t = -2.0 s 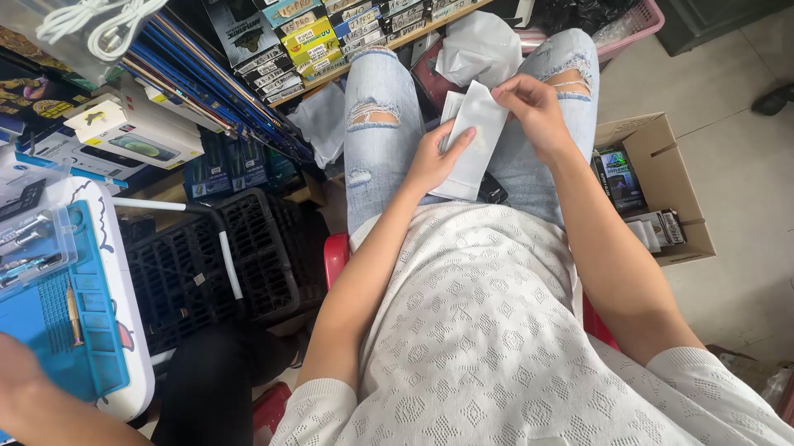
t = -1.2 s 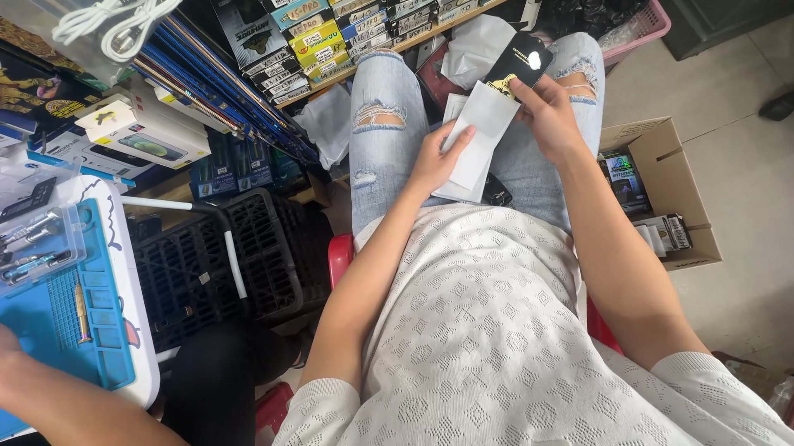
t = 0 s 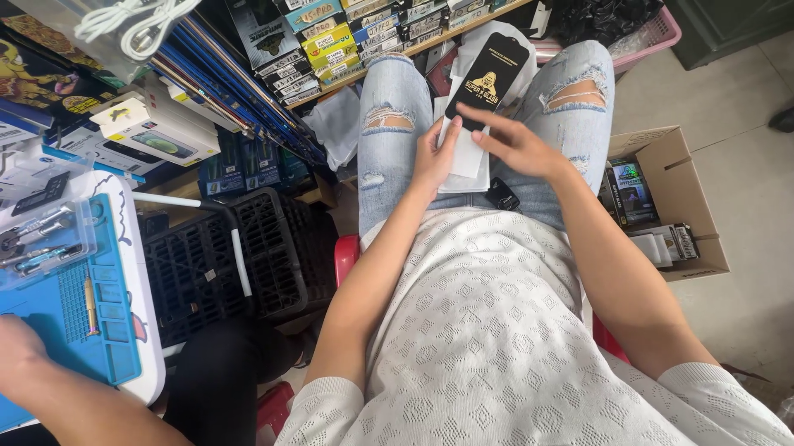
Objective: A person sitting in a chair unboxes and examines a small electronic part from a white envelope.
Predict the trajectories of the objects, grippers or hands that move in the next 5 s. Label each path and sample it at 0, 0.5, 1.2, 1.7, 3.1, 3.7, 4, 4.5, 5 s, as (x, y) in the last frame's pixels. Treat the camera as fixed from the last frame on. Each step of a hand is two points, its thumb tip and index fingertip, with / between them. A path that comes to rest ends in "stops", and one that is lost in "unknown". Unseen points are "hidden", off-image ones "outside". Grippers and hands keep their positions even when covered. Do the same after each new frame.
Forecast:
black screen protector with gold gorilla logo: (488, 82) (499, 94) (500, 92) (497, 88) (489, 83) (480, 81) (482, 80) (500, 95) (502, 91)
left hand: (461, 123)/(465, 115) (477, 125)/(479, 119) (470, 125)/(478, 124) (465, 121)/(461, 117) (459, 120)/(468, 119) (454, 117)/(462, 114) (455, 117)/(463, 126) (471, 127)/(480, 124) (469, 124)/(473, 119)
right hand: (472, 133)/(458, 108) (520, 89)/(533, 49) (498, 107)/(488, 76) (476, 141)/(461, 102) (496, 116)/(481, 102) (487, 125)/(474, 99) (482, 140)/(463, 133) (513, 90)/(538, 45) (482, 133)/(468, 112)

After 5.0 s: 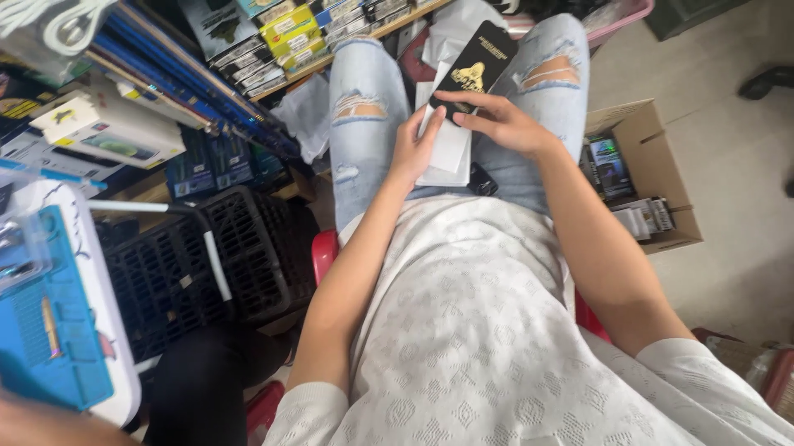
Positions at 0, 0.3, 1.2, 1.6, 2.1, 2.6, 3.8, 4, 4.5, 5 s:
black screen protector with gold gorilla logo: (473, 72) (474, 80) (473, 74) (462, 67) (460, 63) (478, 66) (485, 57) (476, 69) (474, 80) (470, 81)
stack of white sleeves: (443, 159) (442, 161) (441, 159) (440, 154) (439, 154) (444, 157) (433, 136) (432, 135) (435, 131) (436, 127)
right hand: (454, 118)/(439, 96) (485, 70)/(489, 28) (481, 76)/(478, 38) (459, 104)/(451, 60) (476, 85)/(471, 47) (482, 76)/(478, 66) (487, 71)/(486, 57) (479, 81)/(473, 67) (488, 73)/(503, 30) (486, 75)/(499, 27)

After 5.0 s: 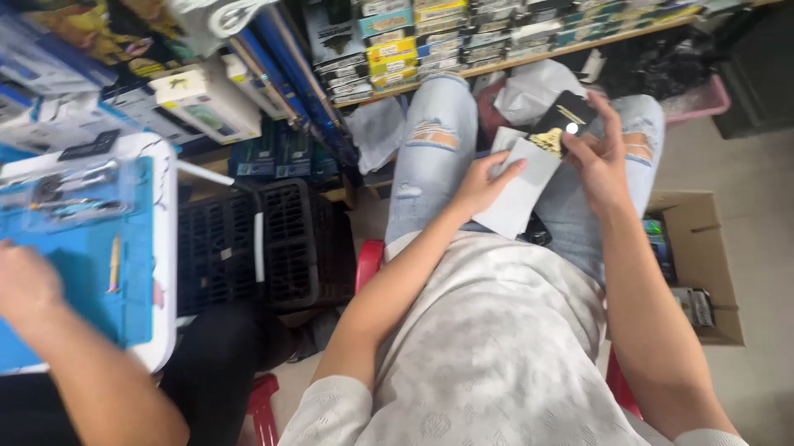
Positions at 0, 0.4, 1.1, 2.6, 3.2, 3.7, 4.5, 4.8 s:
black screen protector with gold gorilla logo: (547, 138) (543, 142) (518, 177) hidden hidden hidden hidden hidden
white paper sleeve: (517, 188) (512, 189) (511, 183) (641, 307) hidden hidden hidden hidden
stack of white sleeves: (501, 171) (500, 175) (495, 170) (518, 183) (509, 178) (502, 181) (501, 191) (501, 193)
left hand: (523, 163)/(513, 152) (520, 165)/(513, 159) (516, 153)/(518, 153) (523, 160)/(538, 169) (512, 168)/(527, 158) (522, 163)/(517, 134) (533, 173)/(529, 169) (537, 174)/(532, 170)
right hand: (565, 136)/(588, 96) (566, 134)/(575, 107) (535, 156)/(540, 145) (656, 324)/(661, 316) (673, 147)/(676, 144) (556, 144)/(557, 137) (542, 149)/(547, 142) (543, 146)/(546, 146)

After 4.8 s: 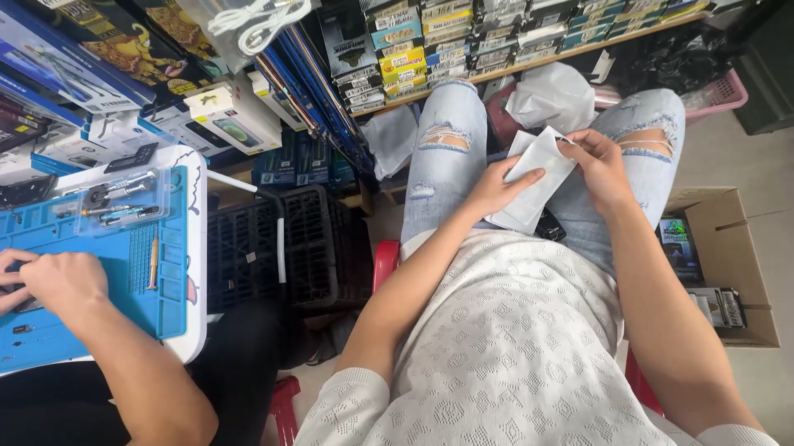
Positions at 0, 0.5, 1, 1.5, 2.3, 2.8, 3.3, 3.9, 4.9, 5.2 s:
black screen protector with gold ant logo: (527, 178) (551, 162) (555, 138) (572, 125) (608, 111) (564, 130) (551, 120) (559, 132) stops
white paper sleeve: (527, 177) (538, 175) (533, 170) (533, 172) (526, 162) (523, 175) (516, 165) (524, 175) stops
left hand: (550, 170)/(545, 167) (548, 170)/(544, 167) (543, 165)/(537, 162) (544, 166)/(537, 164) (527, 156)/(525, 169) (528, 157)/(524, 173) (523, 147)/(521, 167) (532, 156)/(526, 171) (526, 155)/(528, 168) (531, 148)/(529, 166)
right hand: (555, 142)/(558, 143) (583, 127)/(581, 126) (570, 136)/(573, 144) (570, 129)/(566, 136) (613, 116)/(612, 129) (561, 136)/(572, 118) (536, 156)/(527, 126) (582, 124)/(601, 89) (554, 140)/(558, 104) (538, 162)/(524, 145)

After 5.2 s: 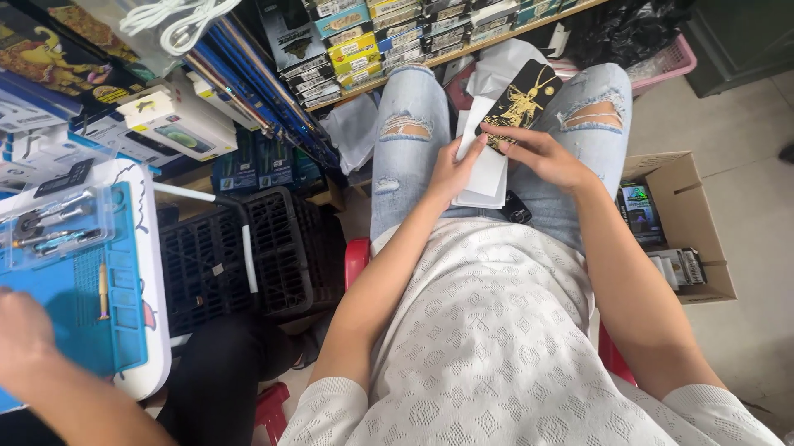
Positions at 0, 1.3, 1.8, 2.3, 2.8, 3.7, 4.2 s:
left hand: (490, 131)/(490, 149) (485, 138)/(490, 144) (486, 129)/(488, 148) (492, 137)/(490, 155) (488, 139)/(493, 146) (481, 131)/(478, 151) (485, 127)/(484, 131)
right hand: (498, 144)/(482, 128) (533, 107)/(555, 65) (500, 139)/(487, 122) (510, 124)/(511, 88) (531, 108)/(540, 70) (543, 102)/(556, 76) (516, 118)/(517, 122)

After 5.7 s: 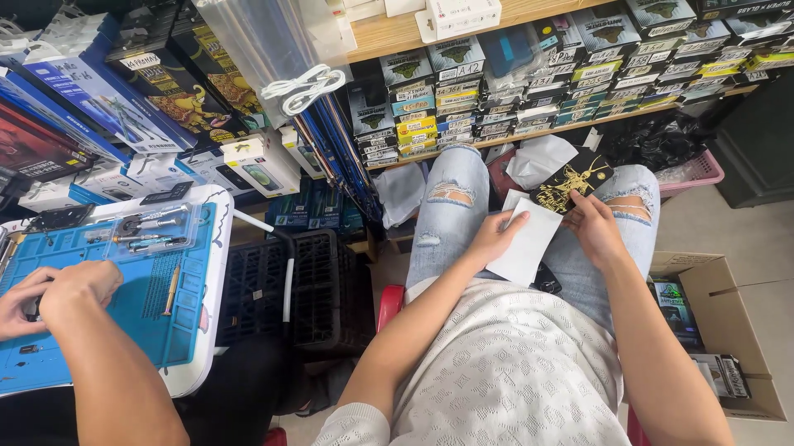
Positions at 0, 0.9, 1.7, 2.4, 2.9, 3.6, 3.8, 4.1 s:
black screen protector with gold ant logo: (571, 183) (556, 196) (542, 210) (549, 206) (539, 217) hidden hidden hidden
white paper sleeve: (525, 240) (524, 244) (525, 243) (533, 227) (531, 224) (546, 212) stops
stack of white sleeves: (511, 227) (511, 226) (511, 227) (516, 249) stops
right hand: (569, 191)/(564, 198) (554, 210)/(555, 220) (558, 206)/(569, 172) (564, 201)/(578, 172) (558, 202)/(562, 182) (568, 194)/(569, 185) (564, 195)/(567, 194) (564, 195)/(565, 195)

